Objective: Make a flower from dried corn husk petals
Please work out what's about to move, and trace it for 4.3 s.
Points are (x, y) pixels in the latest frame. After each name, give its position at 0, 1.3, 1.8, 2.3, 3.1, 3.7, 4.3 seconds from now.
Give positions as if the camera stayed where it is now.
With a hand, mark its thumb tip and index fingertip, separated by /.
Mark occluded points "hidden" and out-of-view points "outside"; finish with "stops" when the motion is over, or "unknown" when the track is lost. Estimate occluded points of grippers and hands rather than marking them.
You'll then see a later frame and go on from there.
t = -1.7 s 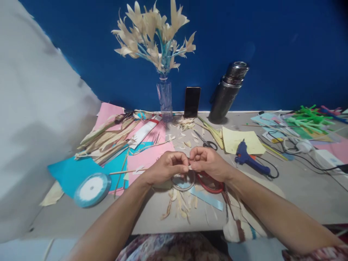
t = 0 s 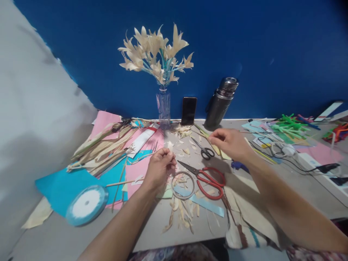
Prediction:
pale corn husk petal: (170, 146) (178, 152) (178, 152) (167, 144) (171, 145) (170, 145) (164, 144)
thin corn husk strip: hidden hidden (181, 132) (179, 152) (179, 160) (178, 160) (194, 140)
left hand: (176, 152)/(171, 156) (180, 159)/(176, 159) (179, 159)/(175, 160) (174, 150)/(168, 153) (175, 152)/(170, 152) (176, 151)/(169, 151) (171, 149)/(166, 152)
right hand: (210, 137)/(211, 142) (201, 137)/(203, 140) (184, 138)/(185, 138) (181, 154)/(185, 157) (183, 165)/(182, 160) (182, 166)/(184, 170) (196, 144)/(197, 147)

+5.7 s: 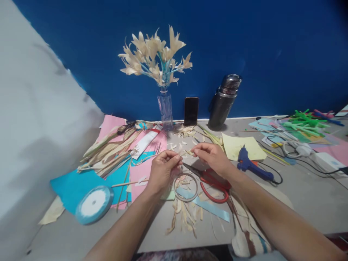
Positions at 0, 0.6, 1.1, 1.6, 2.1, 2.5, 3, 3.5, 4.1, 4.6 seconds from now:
pale corn husk petal: (179, 153) (180, 154) (177, 149) (174, 149) (173, 148) (173, 147) (174, 145) (171, 146) stops
thin corn husk strip: (188, 152) (185, 153) (181, 152) (180, 152) (179, 150) (178, 150) (178, 149) (175, 146) stops
small black-handled scissors: (198, 142) (198, 142) (205, 149) (206, 148) (207, 148) (206, 148) (207, 148) (201, 149) (188, 156) (193, 154)
left hand: (182, 156)/(177, 157) (184, 158)/(179, 159) (179, 156)/(173, 156) (179, 156)/(173, 156) (178, 156)/(171, 155) (178, 155)/(171, 154) (177, 154)/(173, 152) (174, 153)/(171, 150) (172, 152)/(167, 152) (172, 151)/(167, 151)
right hand: (194, 150)/(191, 153) (190, 155)/(190, 157) (209, 156)/(211, 156) (208, 157)/(212, 154) (211, 154)/(214, 152) (210, 153)/(213, 152) (213, 153)/(217, 155) (197, 156)/(200, 154) (187, 167)/(193, 163) (190, 160)/(201, 164)

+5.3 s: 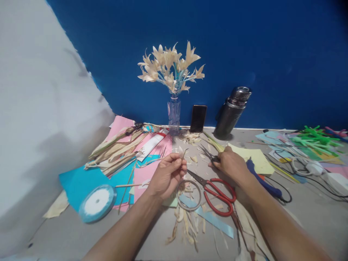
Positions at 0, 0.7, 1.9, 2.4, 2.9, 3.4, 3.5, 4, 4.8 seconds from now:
pale corn husk petal: (180, 152) (185, 154) (191, 167) (193, 163) (193, 161) (193, 164) (193, 164) (192, 165) (189, 166)
thin corn husk strip: (184, 154) (188, 158) (191, 167) hidden hidden hidden hidden hidden hidden
left hand: (185, 161)/(179, 159) (186, 162)/(182, 160) (195, 168)/(190, 168) (197, 172)/(194, 169) (196, 170)/(192, 170) (196, 169)/(192, 170) (196, 169)/(192, 169) (191, 169)/(191, 170) (192, 166)/(186, 166)
right hand: (213, 162)/(221, 164) (217, 166)/(218, 166) (192, 169)/(194, 173) (193, 167)/(197, 171) (192, 169)/(195, 167) (193, 170)/(194, 170) stops

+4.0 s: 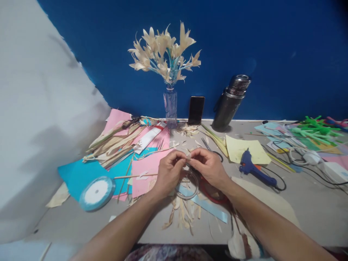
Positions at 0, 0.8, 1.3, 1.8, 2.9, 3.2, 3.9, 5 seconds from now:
pale corn husk petal: (188, 157) (185, 157) (185, 156) (185, 157) (168, 142) (159, 138) (157, 127) (170, 140)
thin corn husk strip: hidden hidden (186, 157) (188, 154) (197, 146) (205, 141) hidden hidden
left hand: (187, 160)/(187, 161) (187, 157)/(182, 158) (183, 158)/(183, 160) (185, 160)/(184, 162) (172, 148)/(169, 150) (165, 145)/(161, 147) (162, 139)/(156, 140) (172, 148)/(169, 149)
right hand: (189, 161)/(189, 160) (188, 162)/(188, 162) (188, 160)/(189, 162) (190, 157)/(191, 157) (199, 148)/(201, 148) (206, 144)/(208, 144) (205, 174)/(205, 176) (181, 185)/(182, 188)

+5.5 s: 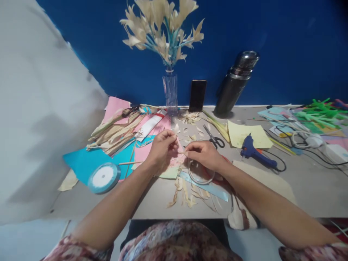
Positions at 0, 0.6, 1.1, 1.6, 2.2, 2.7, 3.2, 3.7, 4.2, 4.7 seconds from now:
pale corn husk petal: (176, 129) (175, 128) (174, 129) (175, 129) (170, 127) (169, 127) (181, 145) (184, 147) (185, 147) (187, 146)
left hand: (180, 138)/(175, 138) (179, 137)/(174, 138) (179, 136)/(173, 138) (179, 137)/(173, 138) (174, 134)/(170, 135) (173, 133)/(169, 135) (183, 143)/(181, 146) (182, 144)/(182, 150) (184, 142)/(183, 146) (188, 142)/(185, 147)
right hand: (185, 154)/(184, 157) (193, 139)/(194, 148) (183, 160)/(183, 164) (181, 157)/(180, 161) (187, 149)/(185, 145) (184, 151)/(185, 154) (187, 151)/(185, 154) (189, 150)/(187, 154) (188, 151)/(186, 154) (190, 145)/(191, 149)

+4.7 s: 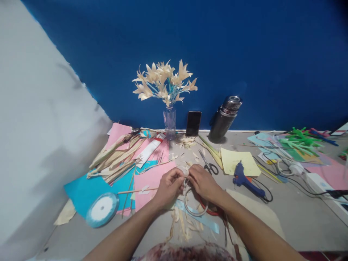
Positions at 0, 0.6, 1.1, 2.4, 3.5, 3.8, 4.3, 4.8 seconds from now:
pale corn husk petal: (185, 178) (172, 162) (172, 161) (171, 163) (168, 161) (167, 160) (164, 158) (165, 157)
thin stick with husk tip: (157, 165) (157, 165) (157, 165) (157, 165) (157, 165) (157, 165) (159, 161) (159, 155)
left hand: (186, 177)/(183, 180) (174, 165)/(171, 167) (173, 165)/(170, 167) (173, 164)/(169, 166) (171, 163)/(167, 165) (169, 162)/(166, 164) stops
right hand: (188, 176)/(188, 180) (203, 164)/(199, 166) (193, 160)/(190, 155) (191, 154)/(188, 152) (186, 148)/(185, 149) (189, 156)/(187, 158) (181, 158)/(177, 160) (176, 158)/(176, 159)

